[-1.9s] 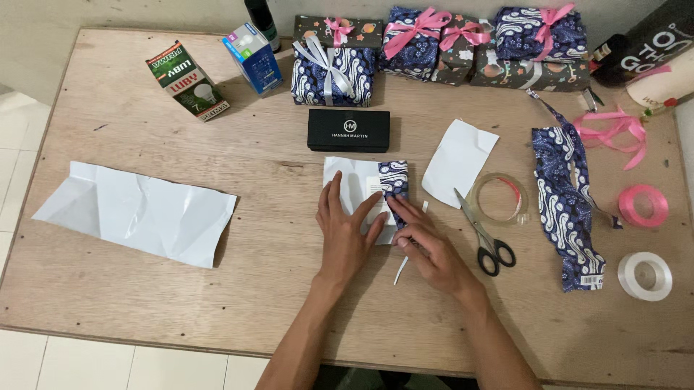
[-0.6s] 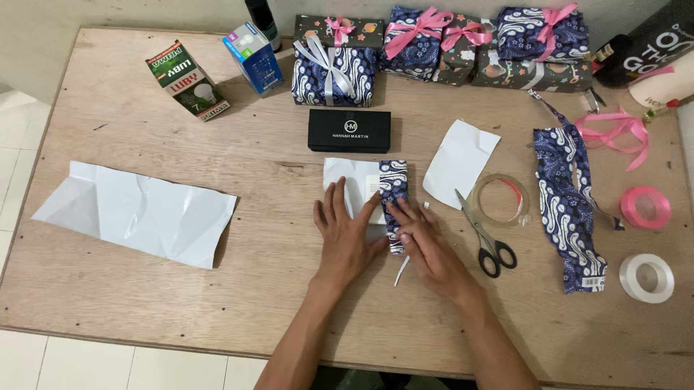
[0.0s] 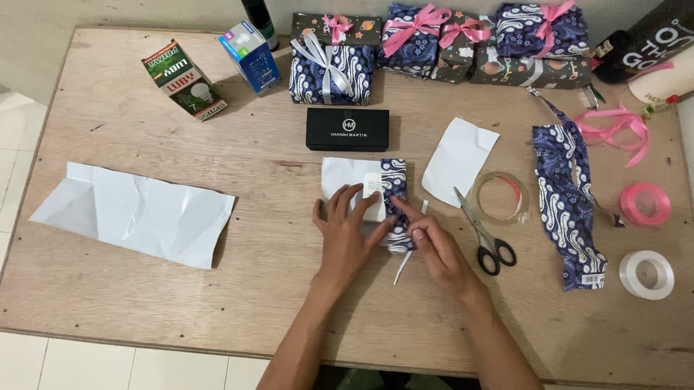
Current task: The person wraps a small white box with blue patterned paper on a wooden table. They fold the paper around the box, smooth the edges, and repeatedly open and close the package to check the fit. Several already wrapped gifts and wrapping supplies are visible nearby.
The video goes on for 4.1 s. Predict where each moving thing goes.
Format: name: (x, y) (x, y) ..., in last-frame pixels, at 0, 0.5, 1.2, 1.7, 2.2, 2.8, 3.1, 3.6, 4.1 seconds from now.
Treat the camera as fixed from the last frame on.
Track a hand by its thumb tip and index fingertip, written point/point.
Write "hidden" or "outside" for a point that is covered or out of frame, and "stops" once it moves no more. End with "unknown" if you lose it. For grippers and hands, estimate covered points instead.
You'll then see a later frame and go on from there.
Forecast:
blue patterned wrapping paper: (367, 203) (367, 203) (368, 203) (367, 203) (367, 204) (368, 205) (372, 204) (385, 203) (383, 204)
left hand: (393, 223)/(376, 198) (386, 217)/(378, 189) (374, 214)/(373, 195) (383, 217)/(375, 195) (380, 216)/(374, 195) (347, 203)/(336, 180) (345, 204)/(332, 182) (369, 211)/(378, 197) (387, 220)/(380, 192)
right hand: (414, 228)/(411, 237) (410, 223)/(397, 213) (408, 224)/(402, 230) (400, 229)/(395, 234) stops

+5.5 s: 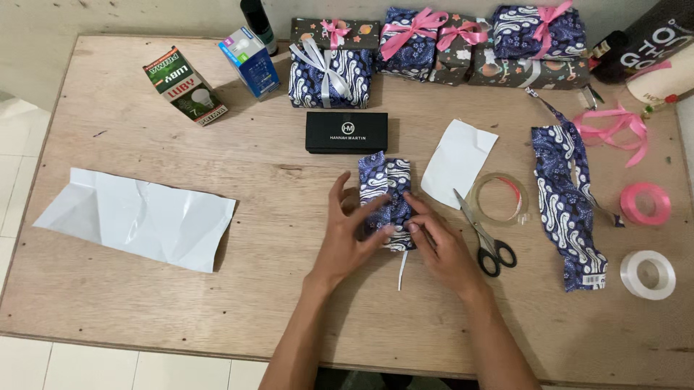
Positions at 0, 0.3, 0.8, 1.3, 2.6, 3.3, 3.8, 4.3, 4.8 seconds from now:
small white box: hidden (379, 201) (378, 201) (379, 201) hidden hidden hidden hidden (401, 202)
left hand: (390, 227)/(384, 196) (360, 221)/(375, 194) (370, 213)/(361, 209) (371, 213)/(364, 211) (386, 221)/(384, 201) (388, 221)/(390, 204) (388, 220)/(391, 204) (365, 217)/(379, 197) (383, 230)/(397, 208)
right hand: (408, 226)/(407, 227) (414, 222)/(411, 226) (412, 223)/(407, 228) (411, 224)/(406, 228) (403, 229)/(401, 234) (414, 227)/(409, 231) (412, 227)/(406, 230) (403, 232)/(397, 226) (429, 216)/(422, 211)

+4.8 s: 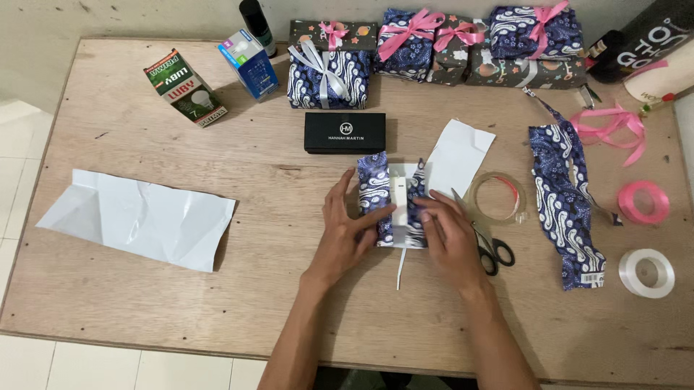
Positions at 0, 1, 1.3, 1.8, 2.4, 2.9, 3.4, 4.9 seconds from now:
small white box: (398, 202) (385, 199) (383, 198) (381, 196) (381, 195) (381, 195) (377, 194) (394, 198)
left hand: (380, 230)/(393, 208) (365, 206)/(351, 194) (367, 207)/(354, 201) (381, 216)/(355, 191) (382, 216)/(356, 209) (390, 227)/(380, 200) (386, 224)/(376, 197) (403, 224)/(378, 193)
right hand: (426, 215)/(419, 210) (432, 218)/(425, 217) (442, 205)/(437, 201) (445, 205)/(436, 203) (444, 206)/(434, 203) (439, 207)/(431, 203) (441, 206)/(432, 202) (421, 221)/(412, 219)

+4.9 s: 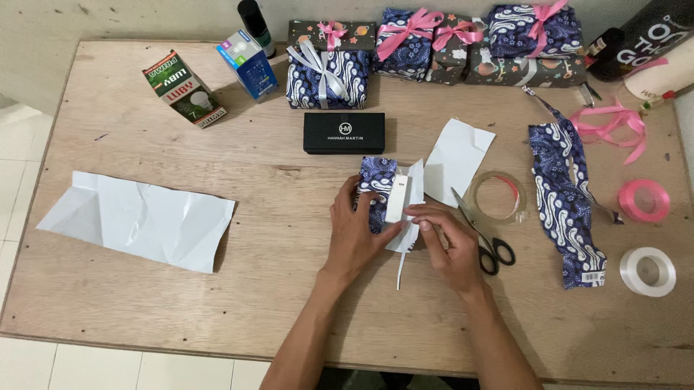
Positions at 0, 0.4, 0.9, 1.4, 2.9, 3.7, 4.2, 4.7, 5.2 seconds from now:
small white box: (395, 198) (389, 198) (387, 194) (384, 196) (381, 199) (386, 200) stops
left hand: (404, 225)/(378, 194) (396, 224)/(387, 189) (398, 220)/(388, 194) (392, 215)/(378, 197) (385, 215)/(379, 184) (366, 216)/(370, 200) stops
right hand: (421, 222)/(412, 219) (432, 217)/(421, 212) (438, 213)/(427, 208) (442, 212)/(432, 206) (445, 209)/(435, 205) (392, 232)/(386, 227) (392, 235)/(385, 231) (392, 238)/(384, 229) (432, 217)/(425, 221)

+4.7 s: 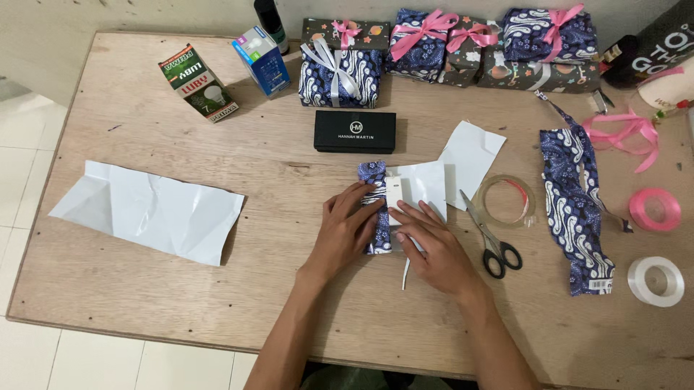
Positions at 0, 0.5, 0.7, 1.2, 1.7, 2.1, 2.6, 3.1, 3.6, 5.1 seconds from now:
blue patterned wrapping paper: (401, 206) (400, 206) (389, 208) stops
left hand: (377, 219)/(381, 202) (377, 219)/(383, 203) (378, 220)/(378, 201) (379, 222)/(380, 206) (380, 223)/(377, 203) (383, 225)/(379, 202) (381, 216)/(381, 194) (381, 212)/(381, 194) (380, 214)/(382, 192) (369, 210)/(365, 196)
right hand: (399, 238)/(391, 229) (440, 219)/(433, 222) (429, 230)/(418, 229) (412, 233)/(404, 234) (395, 240)/(391, 244) (397, 239)/(394, 235) (395, 233)/(395, 233) (396, 235)/(395, 231) (396, 234)/(394, 231) (415, 228)/(408, 227)

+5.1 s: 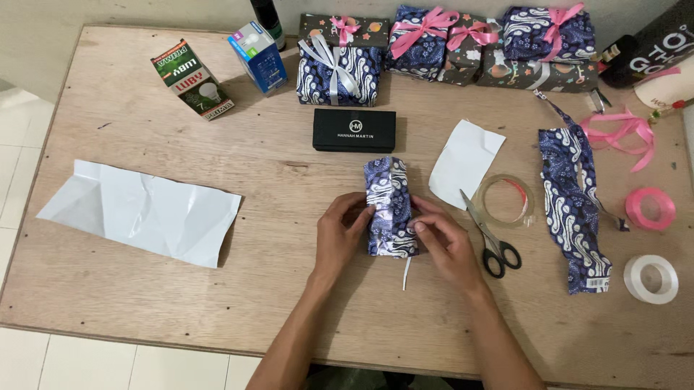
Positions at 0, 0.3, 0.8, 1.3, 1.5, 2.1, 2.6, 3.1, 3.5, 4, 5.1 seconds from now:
blue patterned wrapping paper: (389, 207) (393, 207) (392, 207) (391, 207) (391, 208) (397, 206) (391, 202) (393, 199) (392, 201) (392, 200) (412, 217)
left hand: (372, 208)/(367, 195) (378, 209)/(371, 193) (384, 210)/(379, 193) (378, 207)/(372, 188) (379, 207)/(373, 186) (391, 212)/(378, 177) (381, 206)/(368, 199) (381, 207)/(370, 202) (387, 206)/(372, 201) (383, 204)/(371, 201) (400, 222)/(391, 217)
right hand: (417, 227)/(410, 226) (416, 227)/(411, 226) (404, 236)/(401, 235) (398, 240)/(398, 243) (398, 242)/(397, 244) (399, 246)/(402, 248) (418, 229)/(412, 230) (415, 235)/(411, 235) (411, 238)/(407, 237) (411, 239)/(408, 235) (412, 220)/(415, 212)

